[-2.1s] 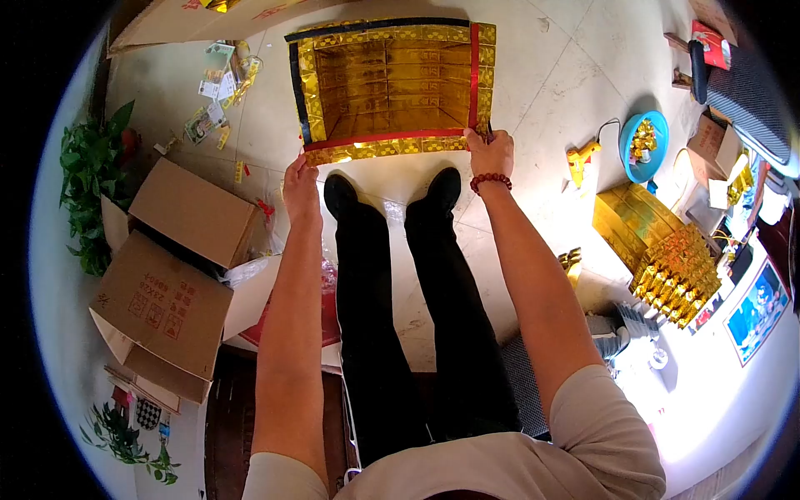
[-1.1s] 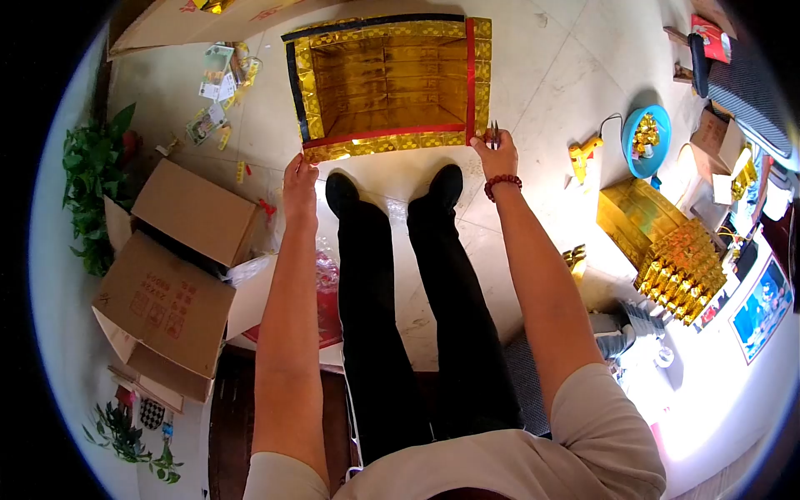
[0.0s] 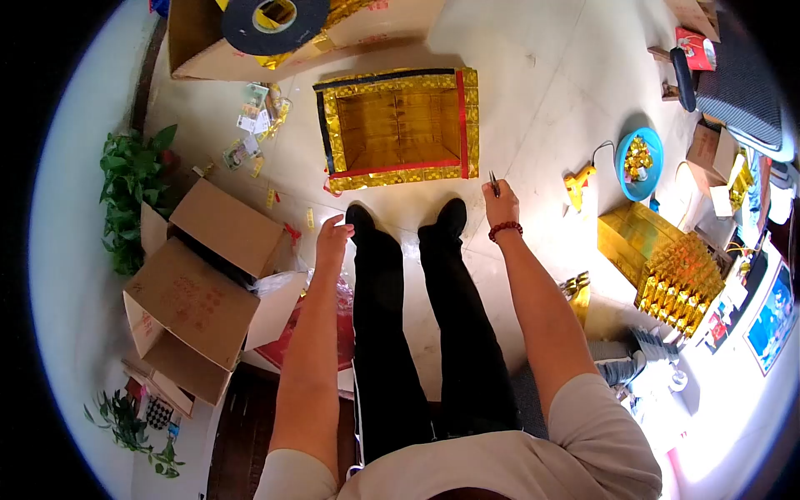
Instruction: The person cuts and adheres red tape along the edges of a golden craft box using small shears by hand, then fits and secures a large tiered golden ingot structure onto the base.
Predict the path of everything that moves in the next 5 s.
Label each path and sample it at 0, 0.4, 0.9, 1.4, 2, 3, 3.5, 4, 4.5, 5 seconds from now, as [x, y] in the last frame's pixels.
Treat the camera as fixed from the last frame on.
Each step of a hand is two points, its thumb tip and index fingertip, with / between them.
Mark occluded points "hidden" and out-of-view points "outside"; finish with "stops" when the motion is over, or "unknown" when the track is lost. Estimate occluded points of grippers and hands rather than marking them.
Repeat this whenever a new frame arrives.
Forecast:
small metal shears: [494, 185] [495, 182] [503, 205] [513, 189] [494, 199] [337, 10] [325, 138] [430, 226] [492, 230] [494, 227]
black tape roll with red backing: [275, 15] [275, 15] [275, 15] [275, 15] [275, 15] [275, 21] [272, 169] [377, 260] [441, 271] [437, 265]
left hand: [344, 226]/[343, 216] [352, 238]/[355, 226] [373, 260]/[373, 249] [379, 277]/[382, 264] [366, 274]/[367, 261] [251, 187]/[263, 172] [249, 194]/[257, 179] [364, 271]/[359, 256] [448, 279]/[445, 260] [452, 261]/[449, 254]
right hand: [488, 184]/[492, 189] [493, 181]/[494, 191] [496, 206]/[504, 205] [508, 192]/[515, 191] [488, 201]/[498, 199] [294, 24]/[322, 12] [295, 164]/[316, 143] [412, 230]/[415, 237] [475, 244]/[478, 243] [481, 237]/[487, 235]

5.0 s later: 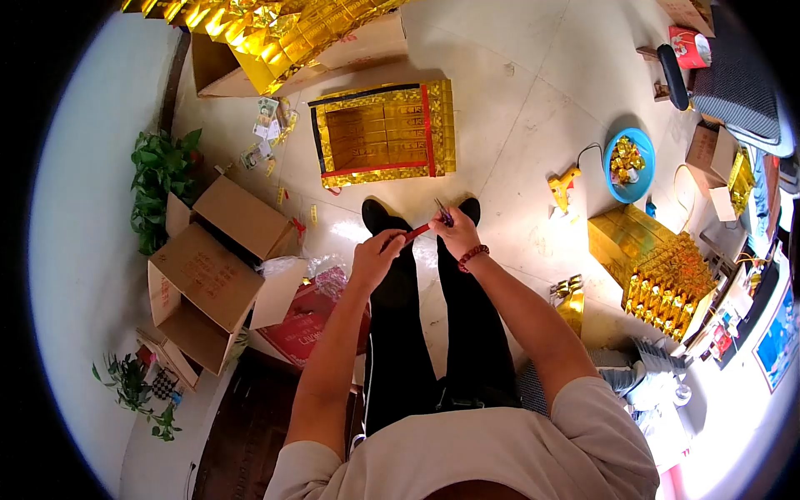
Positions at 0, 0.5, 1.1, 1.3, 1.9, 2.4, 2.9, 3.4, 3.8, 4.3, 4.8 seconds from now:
small metal shears: [444, 214] [441, 186] [439, 172] [440, 171] [440, 168] [440, 167] [444, 169] [443, 168] [443, 173] [427, 185] [427, 187]
black tape roll with red backing: [391, 244] [374, 201] [375, 185] stops
left hand: [399, 238]/[402, 234] [392, 199]/[375, 201] [395, 182]/[382, 180] stops
right hand: [431, 222]/[438, 221] [428, 188]/[435, 190] [427, 170]/[434, 171] [428, 168]/[433, 171] [428, 167]/[434, 170] [428, 168]/[438, 170] [434, 167]/[438, 169] [431, 169]/[438, 170] [440, 170]/[436, 176] [429, 179]/[417, 187] [426, 173]/[422, 185]

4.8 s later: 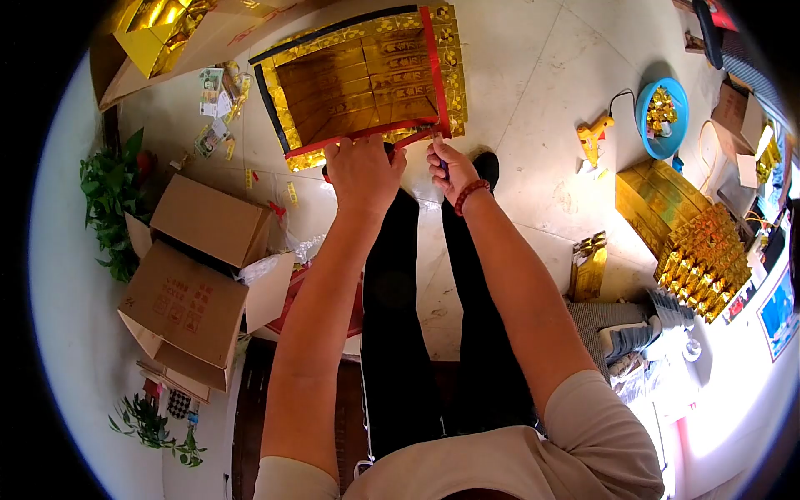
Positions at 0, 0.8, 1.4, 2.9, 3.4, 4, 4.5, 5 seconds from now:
small metal shears: [441, 155] [441, 152] [439, 155] [435, 162] [428, 179] [470, 168] [437, 192] [447, 221]
black tape roll with red backing: [362, 160] [354, 167] [382, 184] [358, 238] [345, 212] [188, 159] [290, 193] [374, 217]
left hand: [398, 150]/[374, 151] [388, 152]/[369, 153] [410, 168]/[392, 175] [354, 228]/[356, 222] [321, 227]/[327, 205] [141, 203]/[154, 176] [242, 222]/[258, 204] [318, 252]/[347, 233]
right hand: [438, 135]/[433, 153] [438, 136]/[436, 153] [438, 137]/[429, 154] [435, 179]/[437, 175] [422, 186]/[416, 188] [457, 180]/[454, 186] [420, 201]/[418, 207] [425, 236]/[428, 232]

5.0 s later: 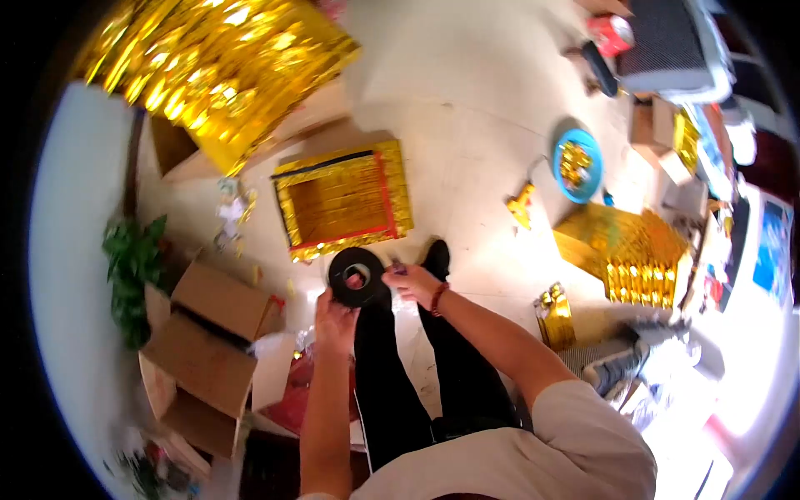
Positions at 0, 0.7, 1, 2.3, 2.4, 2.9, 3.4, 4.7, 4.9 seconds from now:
small metal shears: [398, 267] [444, 252] [547, 227] [431, 223] [424, 221] [412, 222] [406, 235] [417, 232] [421, 233]
black tape roll with red backing: [356, 276] [399, 262] [516, 212] [579, 162] stops
left hand: [326, 288]/[341, 277] [368, 298]/[369, 288] [364, 299]/[367, 292] [313, 273]/[300, 266] [303, 268]/[291, 261] [303, 263]/[300, 256] [380, 261]/[380, 255] [393, 239]/[390, 241] [393, 239]/[391, 241]
right hand: [386, 277]/[388, 277] [434, 263]/[442, 262] [536, 220]/[534, 228] [423, 225]/[420, 223] [416, 222]/[414, 221] [406, 223]/[411, 224] [398, 238]/[406, 235] [423, 232]/[425, 231] [426, 233]/[428, 232]

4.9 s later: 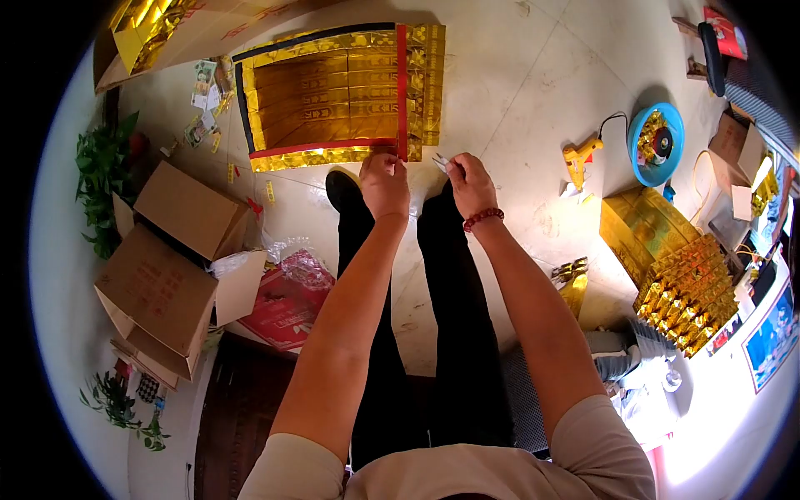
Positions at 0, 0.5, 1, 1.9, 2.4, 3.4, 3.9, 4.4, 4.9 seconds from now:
small metal shears: [444, 162] [448, 166] [446, 169] [445, 174] [441, 178] [431, 170] [427, 165] [427, 156] [431, 163]
right hand: [452, 165]/[456, 165] [455, 167]/[459, 168] [452, 170]/[457, 170] [450, 175]/[455, 175] [446, 180]/[451, 179] [439, 171]/[444, 171] [432, 166]/[437, 167] [422, 158]/[428, 159] [424, 164]/[431, 165]

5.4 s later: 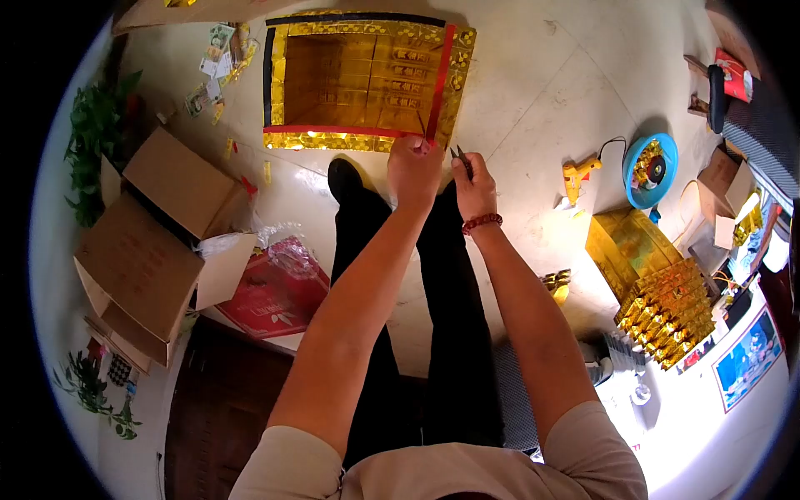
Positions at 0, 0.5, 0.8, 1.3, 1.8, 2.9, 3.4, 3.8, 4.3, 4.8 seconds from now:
small metal shears: [462, 161] [489, 163] [479, 166] [451, 152] [448, 141] [429, 128] [426, 132] [411, 161] [438, 140] [410, 149]
red tape backing strip: [441, 84] outside [251, 207] [295, 229] [296, 204] [296, 204] [296, 204] [296, 204] [296, 204] hidden
left hand: [432, 145]/[427, 150] [295, 8]/[284, 4] [248, 235]/[247, 239] [289, 227]/[281, 219] [285, 149]/[275, 130] [294, 157]/[278, 142] [303, 152]/[280, 140] stops
right hand: [457, 161]/[461, 161] [482, 161]/[486, 162] [471, 162]/[476, 160] [439, 149]/[446, 150] [437, 140]/[443, 134] [430, 138]/[437, 128] [428, 141]/[437, 131] [418, 163]/[419, 150] [432, 142]/[439, 132] [404, 149]/[411, 146]

